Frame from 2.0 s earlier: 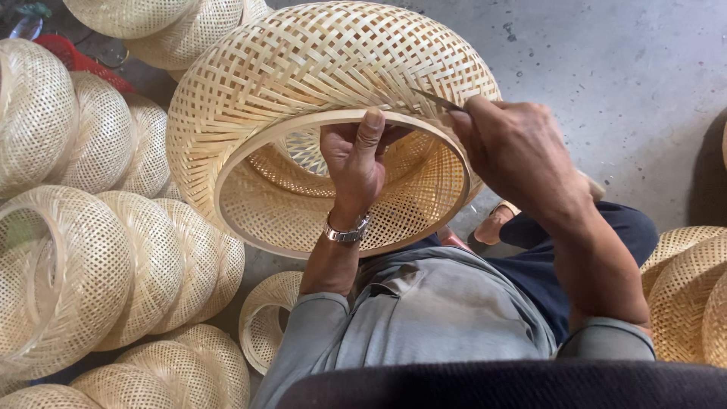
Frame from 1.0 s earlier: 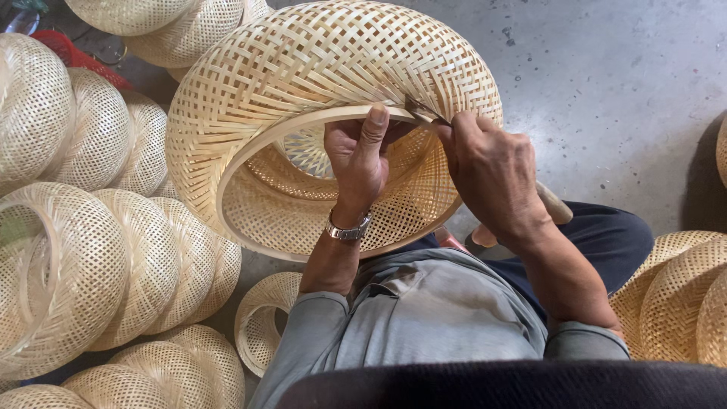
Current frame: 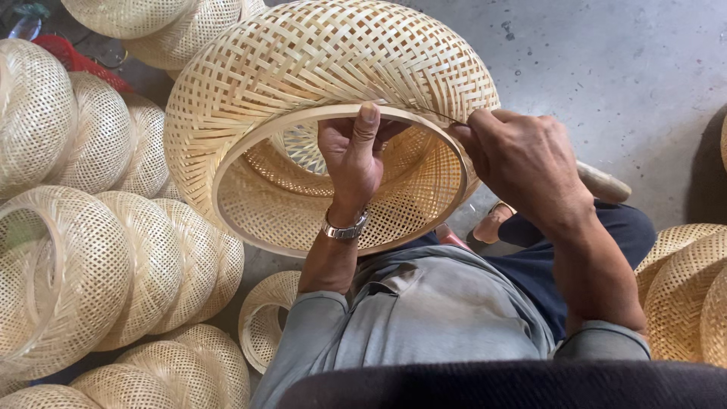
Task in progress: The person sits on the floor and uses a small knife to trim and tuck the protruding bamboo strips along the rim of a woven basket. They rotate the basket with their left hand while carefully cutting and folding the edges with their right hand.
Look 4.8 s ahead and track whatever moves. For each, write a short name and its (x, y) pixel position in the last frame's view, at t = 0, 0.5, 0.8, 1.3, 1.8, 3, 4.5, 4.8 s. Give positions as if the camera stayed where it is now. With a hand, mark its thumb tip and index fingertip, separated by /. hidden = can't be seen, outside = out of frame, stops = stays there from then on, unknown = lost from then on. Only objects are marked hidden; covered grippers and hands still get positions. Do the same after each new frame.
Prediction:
small knife with wooden handle: (523, 148) (508, 151) (487, 154) (489, 155) (506, 121) (520, 150) (489, 153) (486, 150)
left hand: (368, 111)/(372, 99) (371, 111)/(361, 84) (372, 111)/(360, 85) (376, 109)/(366, 87) (372, 113)/(358, 88) (371, 113)/(361, 90) (364, 110)/(353, 83) (361, 105)/(347, 78)
right hand: (455, 133)/(487, 145) (451, 129)/(479, 141) (447, 127)/(466, 143) (444, 124)/(461, 139) (458, 115)/(459, 131) (458, 128)/(485, 148) (441, 126)/(461, 135) (441, 123)/(457, 134)

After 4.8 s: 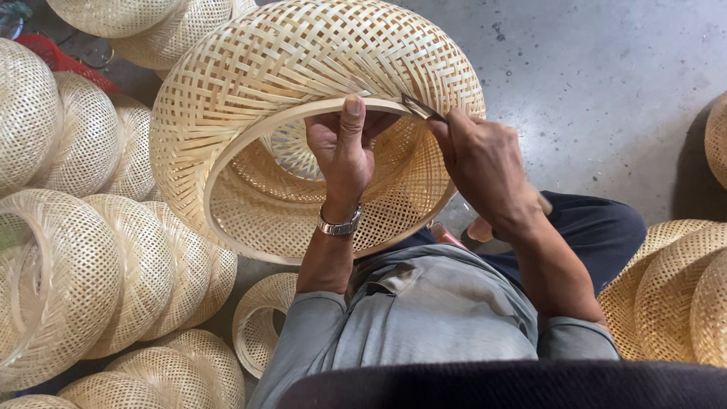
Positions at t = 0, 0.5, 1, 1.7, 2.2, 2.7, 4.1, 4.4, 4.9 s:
round woven bamboo basket: (317, 127) (317, 127) (319, 125) (313, 128) (319, 126) (318, 130) (326, 108) (314, 122) (314, 125)
small knife with wooden handle: (477, 149) (482, 125) (542, 131) (486, 144) (472, 147) (515, 127) (529, 133) (518, 129) (510, 124)
left hand: (352, 105)/(338, 79) (348, 103)/(333, 71) (351, 106)/(342, 92) (352, 106)/(344, 89) (356, 107)/(357, 93) (357, 113)/(347, 89) (354, 86)/(364, 78) (349, 90)/(345, 69) (350, 96)/(341, 72)
right hand: (432, 123)/(448, 133) (431, 113)/(446, 129) (459, 126)/(479, 125) (415, 140)/(422, 83) (410, 163)/(419, 96) (430, 129)/(454, 63) (503, 103)/(505, 95) (453, 115)/(475, 115) (439, 105)/(464, 112)

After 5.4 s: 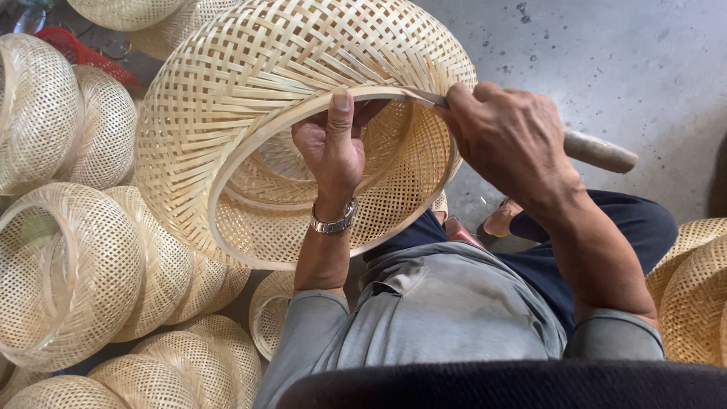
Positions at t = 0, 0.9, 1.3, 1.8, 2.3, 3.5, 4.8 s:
small knife with wooden handle: (517, 124) (494, 124) (475, 130) (493, 128) (476, 134) (467, 127) (499, 112)
left hand: (341, 100)/(334, 77) (326, 99)/(336, 83) (330, 100)/(331, 76) (335, 97)/(339, 88) (336, 102)/(331, 78) (332, 102)/(320, 77) (323, 99)/(325, 78)
right hand: (441, 111)/(467, 112) (425, 105)/(451, 112) (416, 106)/(441, 112) (424, 112)/(451, 115) (420, 108)/(443, 111) (418, 102)/(438, 114) (431, 106)/(453, 110)

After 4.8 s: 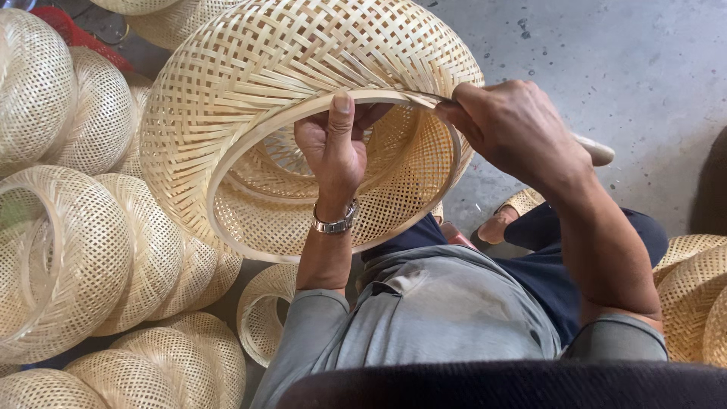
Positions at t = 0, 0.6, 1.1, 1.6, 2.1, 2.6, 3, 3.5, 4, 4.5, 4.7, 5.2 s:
small knife with wooden handle: (509, 122) (504, 126) (486, 122) (500, 109) (505, 119) (485, 144) (462, 136) (464, 132) (464, 135) (475, 152) (491, 118) (486, 88)
left hand: (341, 99)/(344, 79) (342, 102)/(345, 78) (339, 106)/(345, 87) (340, 103)/(342, 79) (347, 104)/(359, 90) (346, 100)/(353, 81) (347, 106)/(345, 88) (375, 91)/(357, 71) (379, 84)/(362, 68) (383, 78)/(375, 72) (375, 78)/(362, 67) (337, 120)/(351, 145)
right hand: (443, 112)/(465, 117) (436, 108)/(465, 119) (432, 109)/(452, 123) (434, 103)/(454, 109) (438, 108)/(465, 117) (417, 137)/(411, 79) (406, 141)/(402, 87) (413, 135)/(402, 88) (413, 137)/(406, 93) (404, 151)/(402, 92) (429, 100)/(433, 73) (414, 99)/(443, 27)

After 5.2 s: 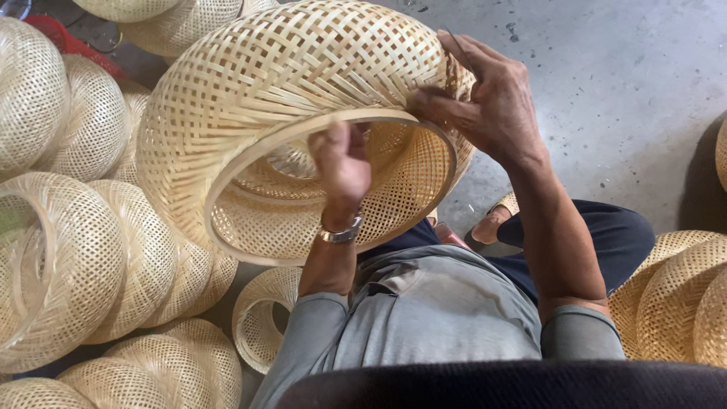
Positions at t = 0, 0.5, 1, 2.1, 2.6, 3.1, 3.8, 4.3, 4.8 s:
round woven bamboo basket: (307, 131) (316, 122) (318, 124) (344, 106) (355, 101) (354, 113) stops
small knife with wooden handle: (483, 91) (491, 83) (500, 82) (543, 112) (558, 121) (556, 132) (528, 136) (508, 141) (530, 103)
left hand: (335, 121)/(348, 146) (349, 109)/(359, 92) (364, 118)/(373, 90) (393, 100)/(395, 88) (352, 68)/(365, 53) (372, 95)/(390, 83) (374, 100)/(392, 86) (374, 98)/(390, 82) (365, 95)/(377, 80)
right hand: (412, 100)/(441, 29) (422, 86)/(462, 8) (425, 95)/(462, 18) (482, 107)/(530, 39) (494, 88)/(533, 40) (482, 117)/(506, 119) (464, 110)/(490, 120) (457, 109)/(480, 122) (463, 88)/(479, 97)

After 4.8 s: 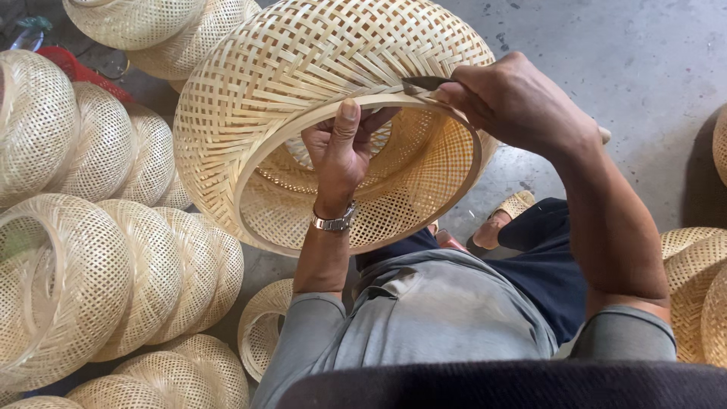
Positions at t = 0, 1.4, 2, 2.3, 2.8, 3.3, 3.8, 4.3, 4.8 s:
round woven bamboo basket: (336, 124) (337, 125) (336, 125) (333, 124) (364, 118) (354, 102) (329, 107) (332, 111) (335, 113)
small knife with wooden handle: (507, 105) (479, 132) (471, 125) (514, 99) (526, 93) (527, 135) (499, 145) (525, 140) (515, 132)
left hand: (348, 106)/(359, 91) (352, 104)/(370, 94) (349, 107)/(366, 93) (346, 106)/(364, 98) (301, 116)/(296, 77) (345, 70)/(340, 43) (327, 94)/(328, 70) (337, 94)/(337, 71) (346, 94)/(349, 67)
right hand: (442, 94)/(459, 102) (407, 152)/(406, 74) (420, 143)/(410, 77) (435, 122)/(456, 39) (467, 116)/(514, 28) (472, 138)/(534, 75) (448, 152)/(494, 95) (467, 122)/(483, 128) (453, 109)/(475, 121)

